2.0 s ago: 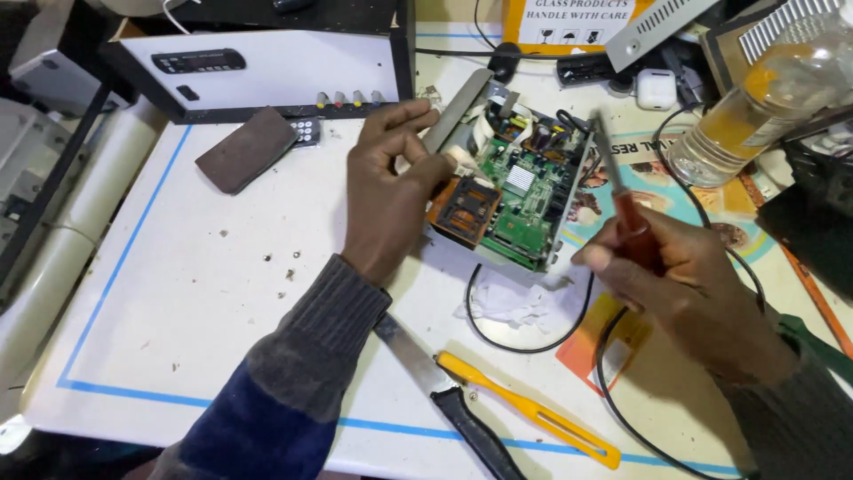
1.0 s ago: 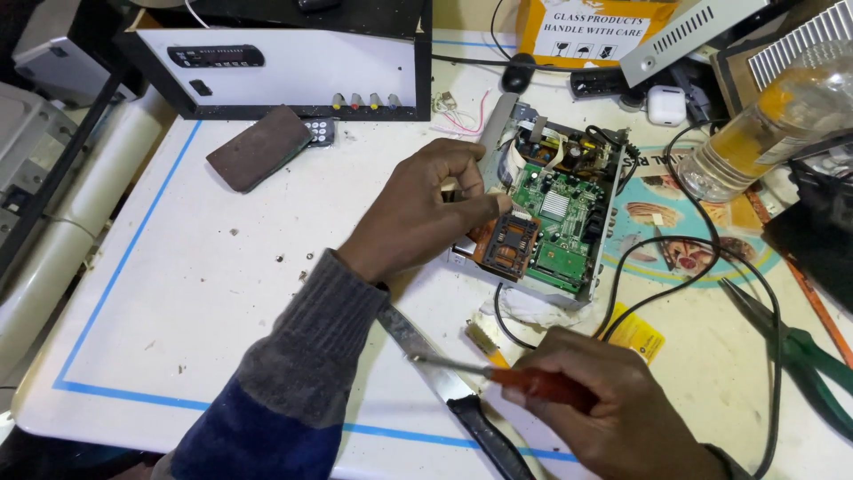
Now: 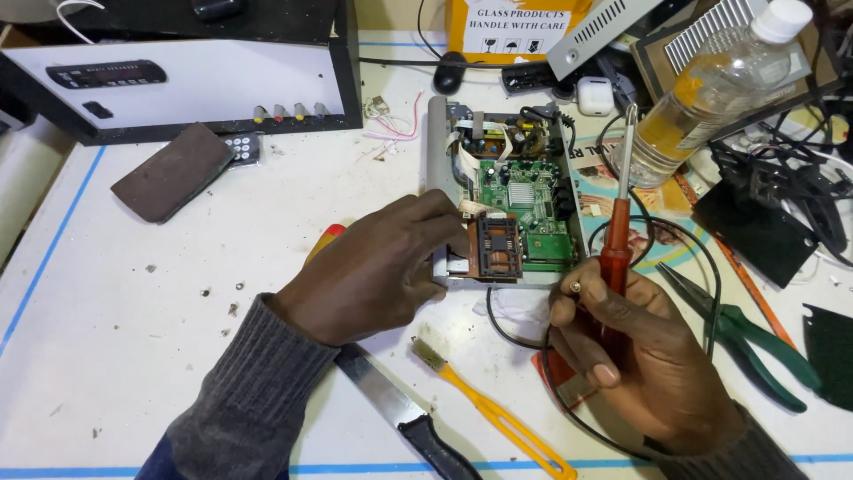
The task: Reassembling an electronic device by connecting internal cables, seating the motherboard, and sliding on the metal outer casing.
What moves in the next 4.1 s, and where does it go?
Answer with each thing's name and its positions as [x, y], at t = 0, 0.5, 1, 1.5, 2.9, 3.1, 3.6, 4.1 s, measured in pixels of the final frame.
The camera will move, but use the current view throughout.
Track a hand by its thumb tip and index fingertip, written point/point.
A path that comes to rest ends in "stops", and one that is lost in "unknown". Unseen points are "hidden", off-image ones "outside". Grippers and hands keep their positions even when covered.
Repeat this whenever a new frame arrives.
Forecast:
red-handled screwdriver with bare metal shaft: [620, 220] [658, 246] [607, 266] [623, 255] [609, 267] [611, 270] [612, 276] [600, 292]
red and yellow insulated screwdriver: [324, 243] hidden hidden hidden [337, 186] [325, 192] stops
left hand: [446, 298]/[461, 260] [413, 271]/[438, 248] [421, 269]/[443, 239] [412, 244]/[429, 226] [329, 204]/[333, 167] [285, 195]/[290, 176] [198, 345]/[204, 321] [232, 325]/[218, 311]
right hand: [590, 282]/[585, 305] [626, 281]/[637, 277] [623, 302]/[627, 283] [619, 293]/[642, 280] [611, 296]/[615, 292] [614, 295]/[622, 289] [609, 299]/[619, 283] [616, 315]/[616, 290]

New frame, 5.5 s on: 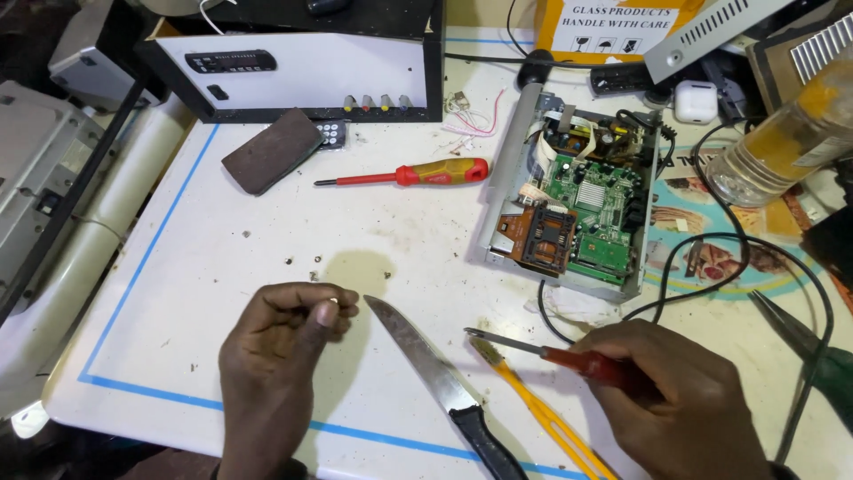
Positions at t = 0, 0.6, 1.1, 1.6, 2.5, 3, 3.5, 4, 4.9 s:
open set-top box chassis with green circuit board: [577, 193] [577, 193] [577, 193] [581, 190] [627, 186] [625, 187] stops
red-handled screwdriver with bare metal shaft: [557, 356] [563, 413] [565, 416] [611, 386] [661, 390] [675, 390] [679, 379] [675, 373] [680, 371]
small metal screw: [333, 301] [471, 347] [486, 353] [540, 295] hidden hidden hidden hidden hidden
left hand: [333, 306]/[335, 296] [456, 354]/[459, 339] [481, 355]/[484, 345] [469, 263]/[527, 228] [576, 279]/[598, 250] [587, 286]/[608, 262] [594, 294]/[623, 270] stops
right hand: [597, 374]/[583, 346] outside/[605, 410] outside/[608, 422] [643, 464]/[652, 401] [672, 428]/[685, 394] [678, 418]/[705, 408] [693, 422]/[704, 406] [697, 402]/[708, 396] [687, 398]/[703, 394]

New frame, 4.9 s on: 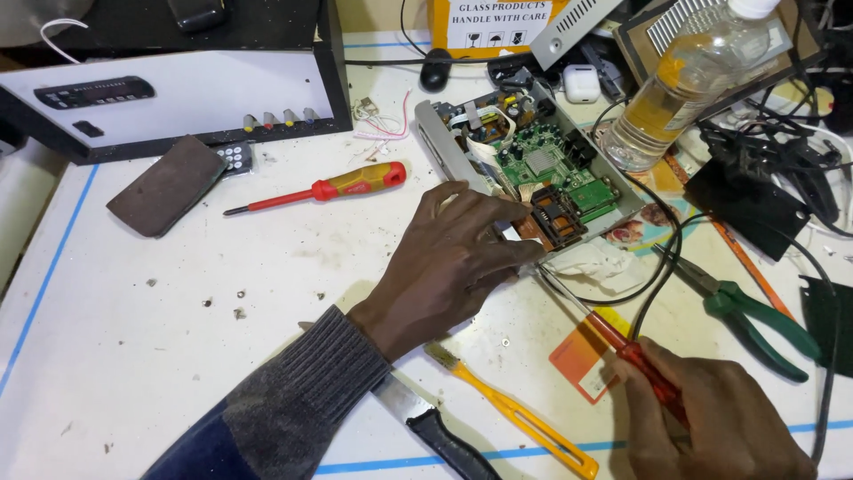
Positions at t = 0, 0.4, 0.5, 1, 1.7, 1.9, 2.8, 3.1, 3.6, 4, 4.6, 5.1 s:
red-handled screwdriver with bare metal shaft: [610, 336] [616, 342] [614, 339] [616, 335] [598, 326] [598, 327] [599, 324] [602, 324] [630, 342] [586, 353] [685, 323] [703, 317]
left hand: [525, 275]/[544, 256] [525, 274]/[547, 254] [524, 275]/[547, 254] [524, 275]/[545, 252] [529, 265]/[547, 253] [528, 263]/[545, 251] [530, 263]/[547, 250] [531, 262]/[549, 249] [403, 157]/[418, 141] [403, 160]/[414, 151] [531, 278]/[531, 238] [491, 253]/[471, 240]
right hand: [620, 360]/[632, 353] [616, 367]/[624, 333] [619, 365]/[628, 341] [617, 373]/[640, 346] [599, 365]/[598, 326] [595, 364]/[596, 323] [592, 355]/[596, 328] [600, 355]/[599, 313] [624, 385]/[624, 348] [599, 398]/[603, 345] [684, 359]/[700, 311] [700, 356]/[722, 311]

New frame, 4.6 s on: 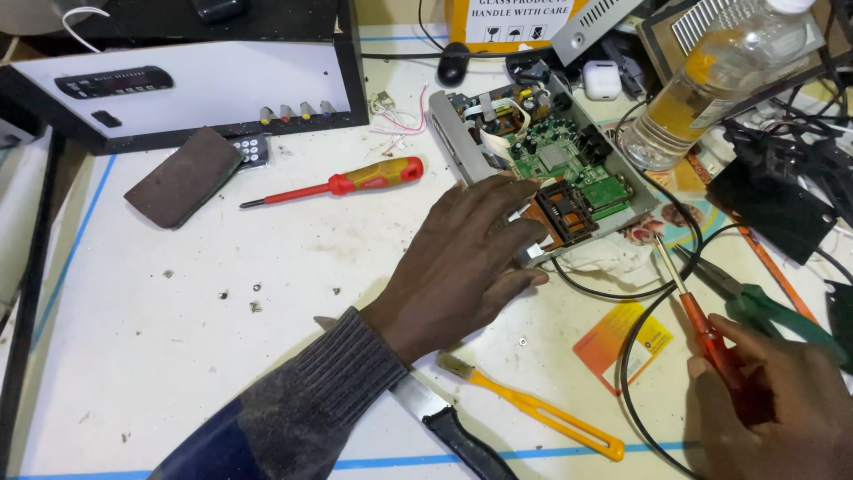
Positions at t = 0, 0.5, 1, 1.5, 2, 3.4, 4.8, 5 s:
open set-top box chassis with green circuit board: [541, 167] [536, 170] [544, 165] [537, 174] [555, 174] [502, 179] [456, 195] [456, 195]
red-handled screwdriver with bare metal shaft: [700, 324] [721, 317] [719, 327] [736, 344] [715, 328] stops
silver metal outer casing: [594, 21] [594, 21] [594, 21] [594, 21] [594, 21] [594, 21] outside [463, 28]
left hand: [545, 275]/[546, 234] [506, 248]/[485, 235] [481, 235]/[500, 191] [474, 240]/[482, 185] [481, 228]/[470, 168] [403, 168]/[405, 166] [350, 85]/[407, 84] [334, 80]/[404, 102]
right hand: [699, 360]/[717, 312] [716, 357]/[739, 312] [703, 363]/[733, 314] [712, 379]/[756, 323] outside [808, 340]/[802, 334] outside [442, 139]/[469, 105]

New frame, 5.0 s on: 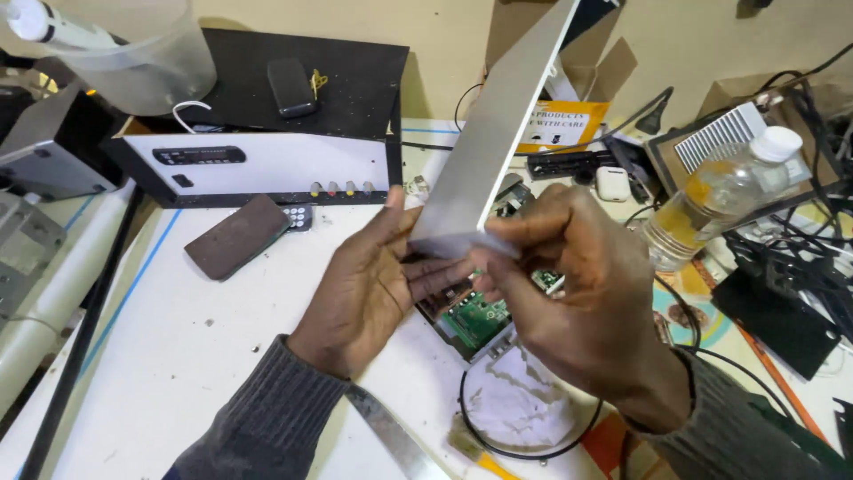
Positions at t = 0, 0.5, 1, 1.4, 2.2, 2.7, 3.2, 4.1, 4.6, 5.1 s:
open set-top box chassis with green circuit board: [477, 304] [477, 304] [477, 304] [477, 304] [537, 308] [541, 278] [526, 273] [538, 287] [534, 288] [550, 292]
silver metal outer casing: [493, 140] [506, 217] [513, 265] [519, 271] [520, 263] [518, 277] [517, 280] [501, 261] [505, 261] [508, 272]
left hand: [390, 189]/[441, 203] [407, 219]/[409, 218] [419, 244]/[419, 250] [439, 256]/[418, 240] [419, 314]/[389, 239] [419, 276]/[409, 280] [419, 278]/[403, 281] [401, 265]/[394, 248] [400, 256]/[410, 239] [441, 280]/[414, 233]
right hand: [476, 253]/[501, 230] [609, 198]/[616, 180] [569, 234]/[577, 181] [576, 230]/[579, 191] [590, 258]/[573, 189] [613, 280]/[577, 219] [613, 284]/[584, 220] [622, 250]/[573, 199] [613, 246]/[571, 194] [586, 281]/[563, 203]

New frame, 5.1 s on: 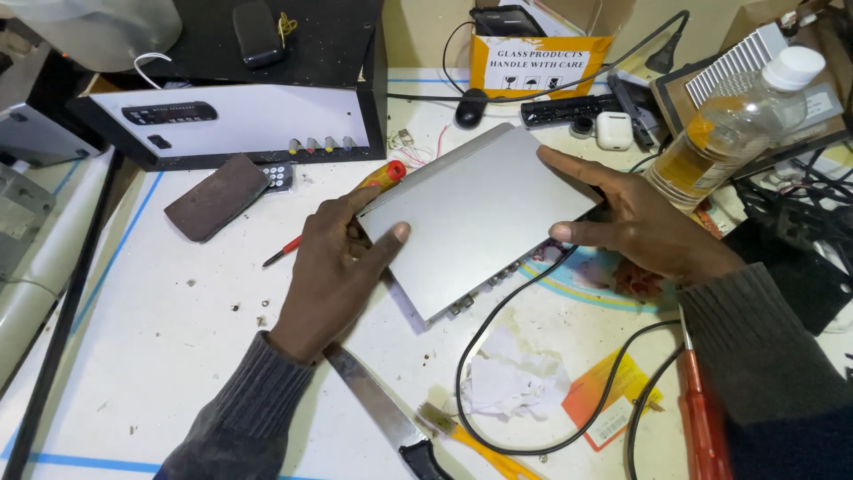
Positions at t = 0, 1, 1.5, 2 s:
open set-top box chassis with green circuit board: [477, 233] [497, 229] [488, 225] [495, 192]
silver metal outer casing: [476, 224] [485, 198] [480, 215] [488, 169]
left hand: [403, 233]/[382, 186] [434, 297]/[407, 196] [435, 325]/[426, 211] [387, 223]/[405, 188]
right hand: [559, 232]/[544, 149] [575, 183]/[568, 142] [560, 195]/[561, 150] [650, 119]/[589, 118]

